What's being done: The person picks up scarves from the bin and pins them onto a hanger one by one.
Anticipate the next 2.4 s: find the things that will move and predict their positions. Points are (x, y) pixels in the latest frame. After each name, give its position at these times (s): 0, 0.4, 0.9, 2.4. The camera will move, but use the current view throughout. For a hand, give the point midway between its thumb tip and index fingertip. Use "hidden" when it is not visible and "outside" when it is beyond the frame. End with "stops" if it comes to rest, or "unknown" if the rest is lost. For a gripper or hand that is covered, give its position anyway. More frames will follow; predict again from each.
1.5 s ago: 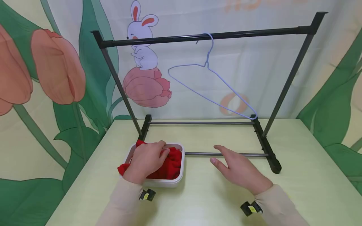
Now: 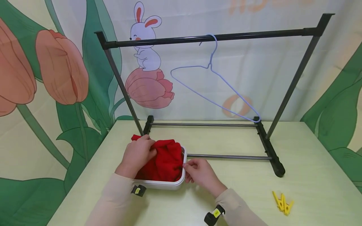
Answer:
red fringed scarf: (161, 161) (156, 152) (151, 141) (165, 120)
left hand: (157, 147) (151, 129) (144, 112) (153, 78)
right hand: (183, 163) (183, 163) (183, 163) (239, 110)

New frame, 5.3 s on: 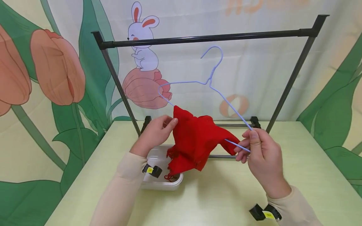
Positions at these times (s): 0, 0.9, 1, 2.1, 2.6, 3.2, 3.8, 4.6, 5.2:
red fringed scarf: (194, 139) (190, 133) (189, 132) (196, 140) (195, 142) (200, 149) (188, 140) (187, 141) (204, 170)
light blue wire hanger: (207, 104) (208, 105) (208, 105) (204, 111) (201, 110) (200, 108) (200, 113) stops
left hand: (177, 121) (175, 101) (175, 96) (191, 132) (198, 131) (211, 122) (201, 150) (218, 148) (218, 144)

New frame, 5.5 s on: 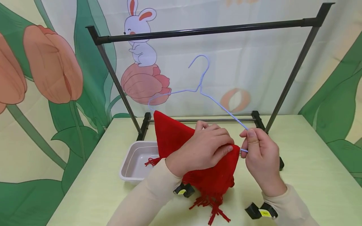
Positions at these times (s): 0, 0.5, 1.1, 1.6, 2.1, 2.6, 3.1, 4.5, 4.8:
red fringed scarf: (204, 169) (204, 170) (204, 167) (204, 164) (204, 157) (203, 155) (204, 154) (227, 163) (222, 164)
light blue wire hanger: (199, 110) (196, 109) (198, 109) (200, 108) (208, 108) (208, 107) (211, 105) (226, 117) (222, 119)
left hand: (229, 144) (231, 135) (226, 144) (226, 140) (197, 119) (162, 116) (160, 112) (175, 125) (172, 127)
right hand: (238, 131) (237, 132) (239, 131) (241, 130) (248, 129) (250, 128) (255, 126) (275, 124) (280, 134)

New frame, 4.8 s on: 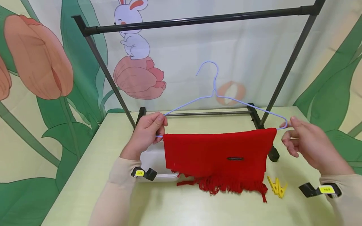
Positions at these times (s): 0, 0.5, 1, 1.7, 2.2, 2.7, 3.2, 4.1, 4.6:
red fringed scarf: (218, 157) (217, 157) (216, 157) (216, 159) (217, 159) (217, 159) (216, 159) (214, 162) (212, 164)
light blue wire hanger: (217, 112) (216, 113) (216, 114) (218, 116) (219, 117) (218, 117) (218, 117) (222, 118) (223, 120)
yellow clothespin: (281, 190) (280, 190) (290, 191) (285, 187) (292, 186) (293, 188) (275, 164) (182, 137) (169, 136)
yellow clothespin: (274, 186) (274, 186) (282, 187) (277, 182) stops
right hand: (275, 126) (270, 180) (278, 181) (274, 176) (280, 172) (283, 176) (266, 154) (183, 128) (172, 129)

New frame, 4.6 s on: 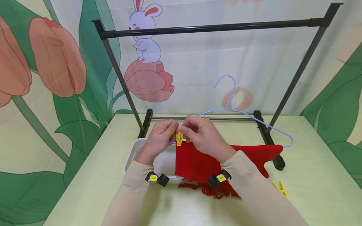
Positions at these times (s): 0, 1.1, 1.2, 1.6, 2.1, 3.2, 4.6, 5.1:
yellow clothespin: (282, 190) (282, 190) (282, 190) (282, 190) (284, 192) (283, 186) (283, 141) (279, 145)
right hand: (180, 131) (211, 133) (222, 137) (259, 156) (271, 178) (271, 171) (276, 132) (272, 136)

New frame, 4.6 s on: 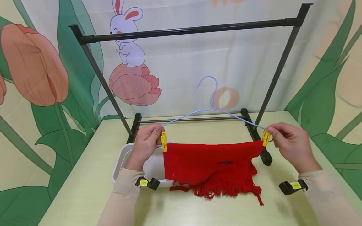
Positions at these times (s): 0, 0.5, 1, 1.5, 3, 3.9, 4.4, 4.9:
red fringed scarf: (210, 164) (209, 166) (209, 165) (210, 165) (222, 157) (223, 125) (216, 109) (199, 110)
light blue wire hanger: (213, 123) (214, 125) (213, 123) (215, 122) (228, 110) (229, 73) (218, 50) (198, 57)
yellow clothespin: (164, 142) (163, 142) (163, 142) (162, 140) (172, 121) (176, 84) (167, 63) (156, 67)
yellow clothespin: (266, 137) (263, 142) (263, 140) (266, 138) (286, 134) (286, 102) (272, 81) (244, 82)
left hand: (165, 129) (163, 128) (164, 129) (163, 128) (149, 115) (119, 102) stops
right hand: (260, 129) (257, 133) (258, 133) (265, 127) (281, 121) (283, 89) (271, 70) (244, 72)

